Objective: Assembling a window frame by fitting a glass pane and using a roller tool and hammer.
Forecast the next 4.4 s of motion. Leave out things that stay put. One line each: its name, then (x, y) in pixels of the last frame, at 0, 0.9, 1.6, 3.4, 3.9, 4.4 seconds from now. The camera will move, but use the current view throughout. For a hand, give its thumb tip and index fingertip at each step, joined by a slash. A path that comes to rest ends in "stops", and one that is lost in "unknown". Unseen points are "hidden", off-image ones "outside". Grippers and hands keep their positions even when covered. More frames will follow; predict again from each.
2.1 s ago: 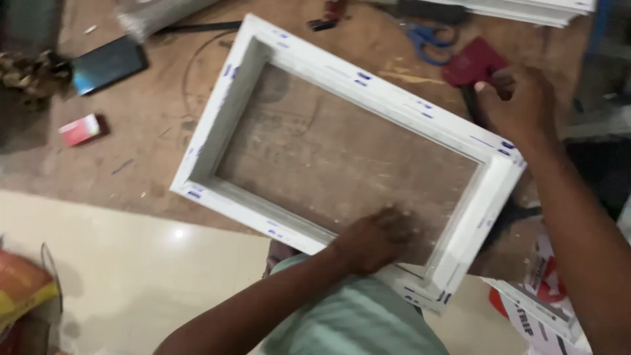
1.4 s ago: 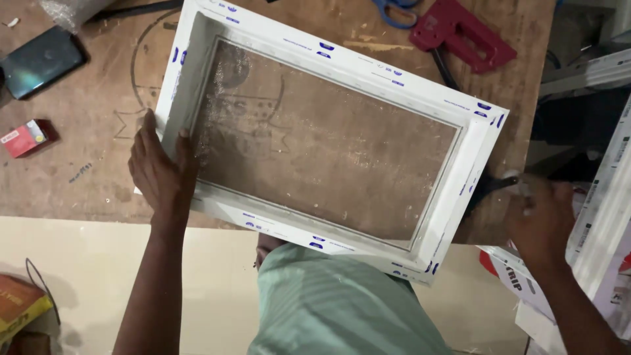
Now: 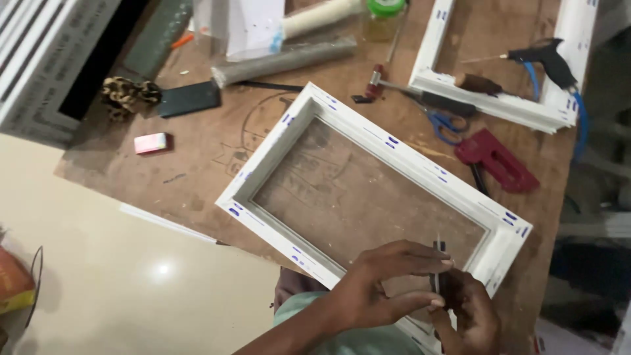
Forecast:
white window frame with mesh screen: (370, 212) (362, 208) (344, 207) (297, 192) (296, 195) (295, 198)
black two-wheeled spline roller: (439, 276) (447, 312) (451, 341) (379, 276) (469, 345) (329, 231)
left hand: (435, 306)/(448, 267) (273, 157)/(257, 137) (258, 158)/(256, 142) (218, 158)/(227, 165) unknown
right hand: (434, 303)/(450, 271) (422, 307)/(424, 290) (424, 337)/(426, 320) (336, 265)/(345, 261) (425, 335)/(432, 329) (292, 235)/(299, 224)

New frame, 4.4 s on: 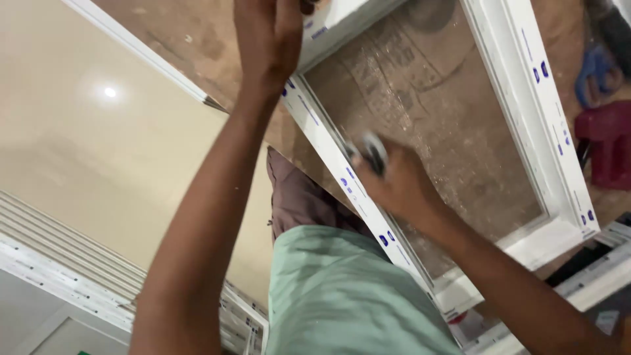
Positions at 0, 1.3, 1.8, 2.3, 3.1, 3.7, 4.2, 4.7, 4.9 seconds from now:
white window frame with mesh screen: (434, 133) (569, 172) (466, 126) outside hidden hidden hidden hidden hidden
black two-wheeled spline roller: (373, 156) hidden hidden outside outside outside outside hidden hidden
left hand: outside outside (288, 19)/(302, 12) outside outside unknown

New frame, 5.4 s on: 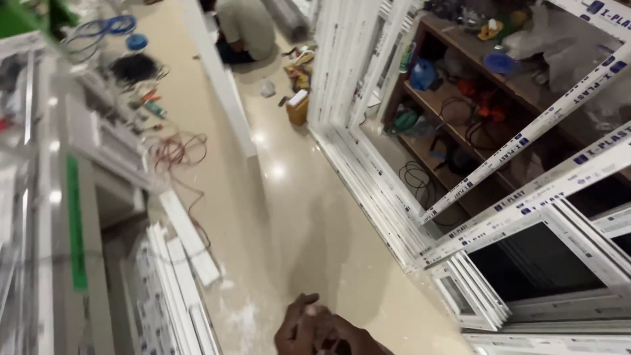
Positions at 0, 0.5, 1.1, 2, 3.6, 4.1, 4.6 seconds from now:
black two-wheeled spline roller: (320, 340) (255, 157) (246, 48) (235, 24) hidden hidden hidden
black two-wheeled spline roller: hidden hidden (283, 49) (283, 49) (283, 49) (281, 52) (278, 20)
left hand: (310, 306)/(311, 303) (248, 145)/(254, 149) (245, 38)/(257, 45) (240, 33)/(239, 42) unknown
right hand: (328, 325)/(318, 327) (258, 169)/(259, 170) (260, 73)/(262, 75) outside (281, 62)/(283, 62) (280, 64)/(280, 63) (280, 33)/(281, 32)

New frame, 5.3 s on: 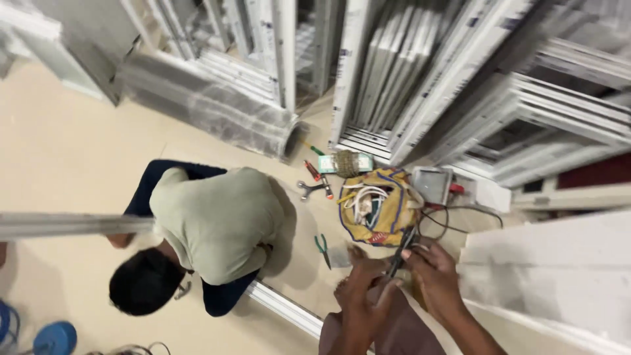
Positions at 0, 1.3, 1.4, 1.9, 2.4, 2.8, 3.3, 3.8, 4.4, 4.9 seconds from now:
black two-wheeled spline roller: (400, 254) outside outside outside outside outside hidden hidden hidden hidden
left hand: (396, 283)/(381, 263) outside outside outside outside unknown
right hand: (407, 252)/(407, 239) outside outside outside outside outside outside unknown

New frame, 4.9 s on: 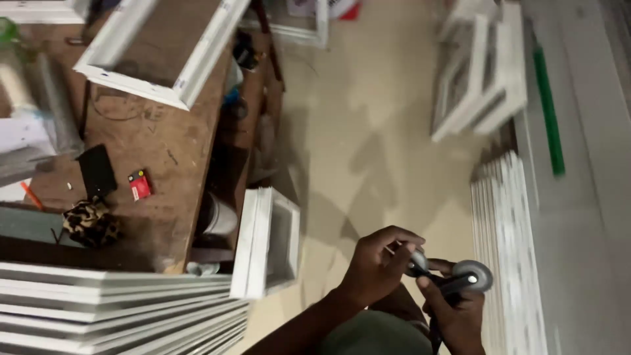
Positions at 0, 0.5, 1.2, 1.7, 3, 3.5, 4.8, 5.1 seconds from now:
white window frame with mesh screen: (168, 35) (168, 35) (187, 38) (195, 49) stops
black two-wheeled spline roller: (444, 283) (368, 58) outside outside outside (216, 6) (209, 17) (208, 22)
left hand: (413, 250)/(420, 247) (328, 50)/(330, 47) (161, 69)/(149, 84) (179, 86)/(172, 102) (185, 91)/(177, 100) (185, 93)/(178, 104) (189, 102)/(183, 112) (189, 99)/(181, 108)
right hand: (421, 284)/(426, 270) (358, 75)/(352, 70) outside outside outside/(223, 5) (219, 12)/(219, 9) (214, 17)/(212, 22) (214, 21)/(211, 22)

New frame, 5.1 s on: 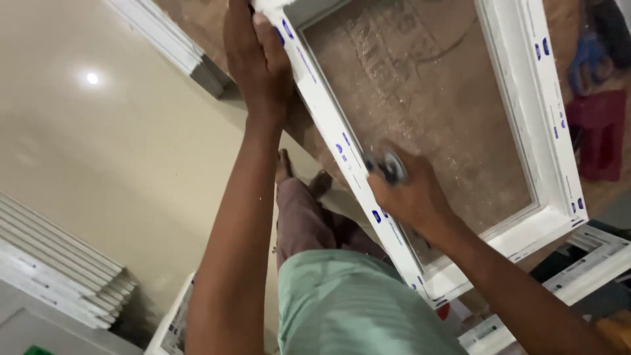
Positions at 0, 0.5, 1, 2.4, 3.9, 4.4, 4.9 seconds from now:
black two-wheeled spline roller: (387, 170) (389, 179) (419, 232) (416, 242) (389, 173) (320, 25) (325, 27)
left hand: (257, 18)/outside (258, 17)/outside (260, 16)/outside (260, 16)/(263, 4) (258, 17)/outside (260, 22)/outside (264, 24)/outside
right hand: (377, 181)/(385, 175) (377, 183)/(385, 176) (407, 231)/(417, 232) (410, 246)/(416, 236) (370, 167)/(380, 166) (306, 35)/(313, 22) (313, 42)/(324, 38)

